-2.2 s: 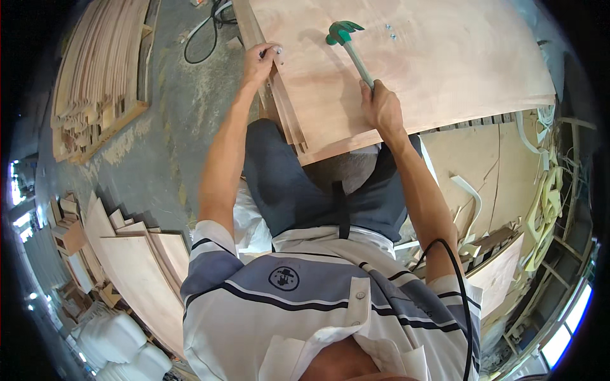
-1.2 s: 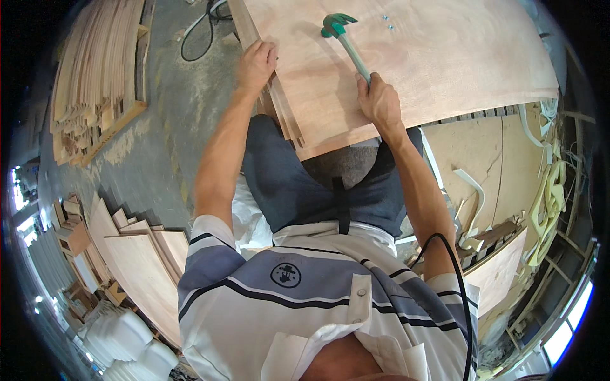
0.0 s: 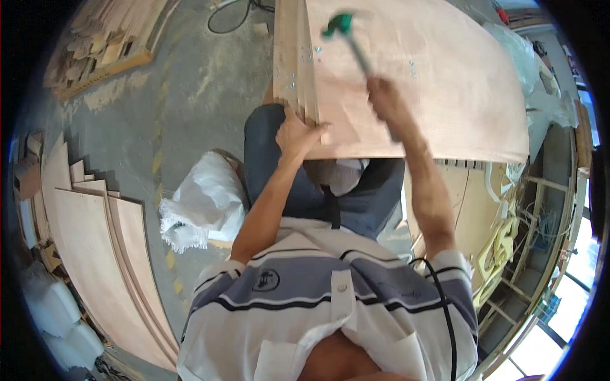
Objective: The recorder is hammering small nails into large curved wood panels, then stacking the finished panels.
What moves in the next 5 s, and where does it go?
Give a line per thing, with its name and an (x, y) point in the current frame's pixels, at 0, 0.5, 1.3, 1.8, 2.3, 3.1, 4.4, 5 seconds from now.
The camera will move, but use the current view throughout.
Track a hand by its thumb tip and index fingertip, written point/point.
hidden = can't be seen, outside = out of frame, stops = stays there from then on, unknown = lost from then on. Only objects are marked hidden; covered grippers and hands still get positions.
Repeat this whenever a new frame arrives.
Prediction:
green claw hammer: (357, 54) (348, 64) (382, 81) (390, 79) (382, 74) stops
left hand: (329, 131)/(296, 117) (333, 128)/(300, 115) (329, 123)/(302, 112) (279, 87)/(284, 89) (309, 54)/(307, 58) (324, 56)/(319, 57) stops
right hand: (369, 78)/(369, 92) (353, 86)/(359, 91) (389, 102)/(389, 118) (393, 100)/(397, 115) (385, 96)/(389, 108) stops

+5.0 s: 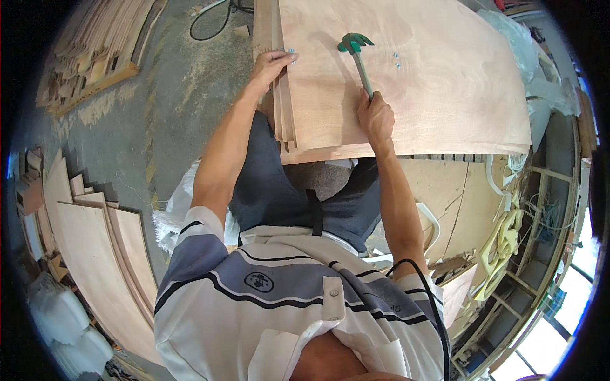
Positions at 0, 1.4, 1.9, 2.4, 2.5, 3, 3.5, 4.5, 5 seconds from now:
green claw hammer: (361, 70) (337, 54) (498, 12) (516, 10) (514, 6) (354, 91) (379, 121) (372, 114) (385, 62)
left hand: (296, 57)/(293, 59) (301, 116)/(271, 106) (300, 116)/(271, 106) (297, 116)/(269, 106) (305, 118)/(277, 107) (302, 122)/(287, 112) (315, 132)/(285, 112) (319, 127)/(316, 110) (328, 108)/(317, 96)
right hand: (363, 93)/(371, 104) (347, 93)/(351, 90) (444, 14)/(461, 11) unknown

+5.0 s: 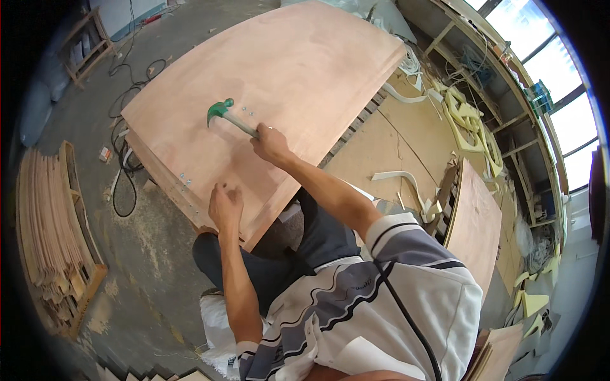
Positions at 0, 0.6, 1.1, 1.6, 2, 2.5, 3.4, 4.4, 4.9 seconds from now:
green claw hammer: (238, 123) (239, 114) (158, 199) (197, 277) (210, 278) stops
left hand: (237, 188)/(224, 187) (247, 172)/(235, 171) (227, 211)/(230, 222) (201, 268)/(213, 262) (249, 330)/(238, 333) outside outside outside unknown
right hand: (253, 140)/(260, 134) (252, 131)/(264, 128) (180, 190)/(175, 181) (208, 268)/(202, 263) (283, 251)/(280, 243) (294, 283)/(299, 277) outside outside unknown

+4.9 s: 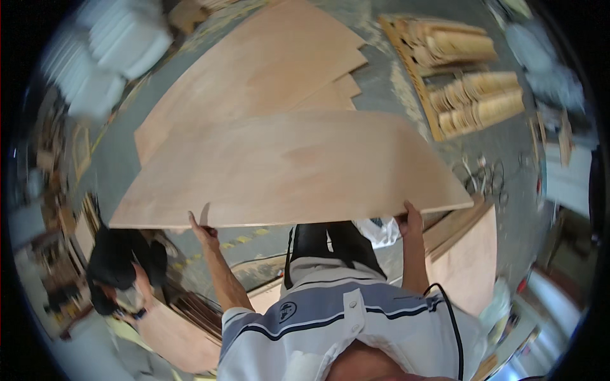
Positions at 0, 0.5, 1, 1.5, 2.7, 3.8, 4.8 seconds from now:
large plywood panel: (295, 170) (319, 161) (334, 161) (393, 236) (443, 306) (470, 326) (466, 289)
left hand: (193, 212)/(209, 210) (174, 190)/(183, 194) (170, 180)/(177, 180) (252, 229)/(256, 238) (433, 337)/(432, 336) (463, 339)/(462, 340) (448, 307)/(444, 305)
right hand: (405, 201)/(406, 198) (382, 187)/(374, 185) (394, 185)/(392, 177) (467, 295)/(464, 289) (468, 353)/(466, 348) (462, 357)/(463, 355) (451, 333)/(448, 333)

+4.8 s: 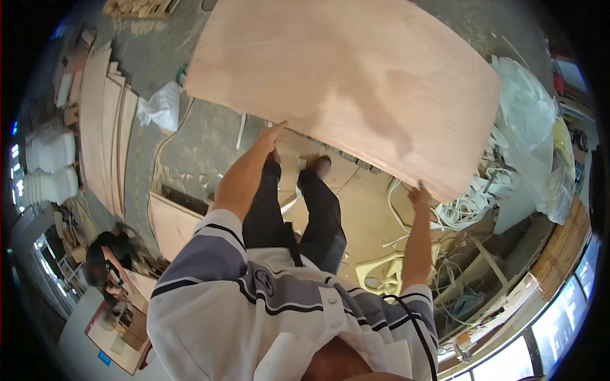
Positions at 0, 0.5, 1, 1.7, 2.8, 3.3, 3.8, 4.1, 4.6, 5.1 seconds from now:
green claw hammer: (182, 73) (182, 73) (182, 73) (183, 86) (153, 92) (155, 93) (153, 93) (155, 92) (149, 97) (130, 101)
large plywood panel: (348, 81) (303, 57) stops
handful of metal T-nuts: hidden hidden hidden hidden hidden hidden hidden hidden (121, 115) (95, 82)
left hand: (284, 122)/(283, 126) (208, 186)/(212, 191) (163, 134)/(165, 137) (159, 111)/(161, 113) (162, 106)/(166, 107) (160, 108)/(163, 107) (160, 114)/(163, 113) (155, 118)/(157, 117) (121, 107)/(120, 110) (97, 70)/(97, 75)
right hand: (425, 187)/(421, 190) (341, 195)/(342, 197) (267, 151)/(272, 154) (205, 93)/(211, 88) (174, 112)/(177, 109) (175, 120)/(178, 116) (177, 120)/(180, 117) (175, 122)/(178, 119) (174, 126)/(177, 127) (167, 135)/(173, 136)

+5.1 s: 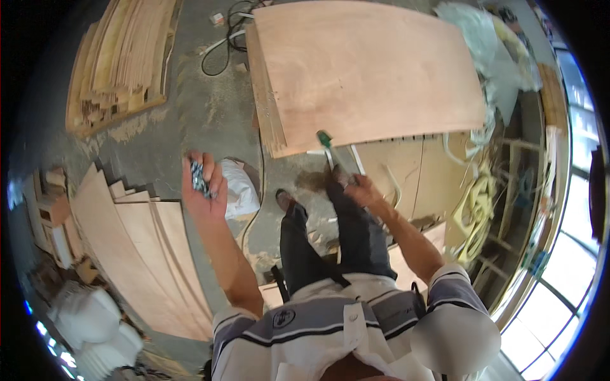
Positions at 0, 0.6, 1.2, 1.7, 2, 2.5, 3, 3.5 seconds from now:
green claw hammer: (338, 163) (453, 195) (494, 178) (514, 152) (494, 121) (478, 107) (479, 109) (478, 113)
handful of metal T-nuts: (199, 178) (429, 107) (479, 114) (508, 139) (492, 134) (486, 157) (483, 150) (489, 138)
left hand: (188, 158)/(200, 164) (431, 88)/(432, 96) (479, 105)/(482, 111) (507, 132)/(508, 138) (489, 126)/(492, 132) (482, 151)/(486, 154) (478, 144)/(483, 146) (487, 131)/(488, 133)
right hand: (349, 189)/(349, 188) (448, 208)/(448, 212) (491, 186)/(491, 188) (509, 153)/(508, 158) (492, 124)/(490, 127) (478, 113)/(478, 113) (478, 115)/(479, 115) (478, 119)/(479, 119)

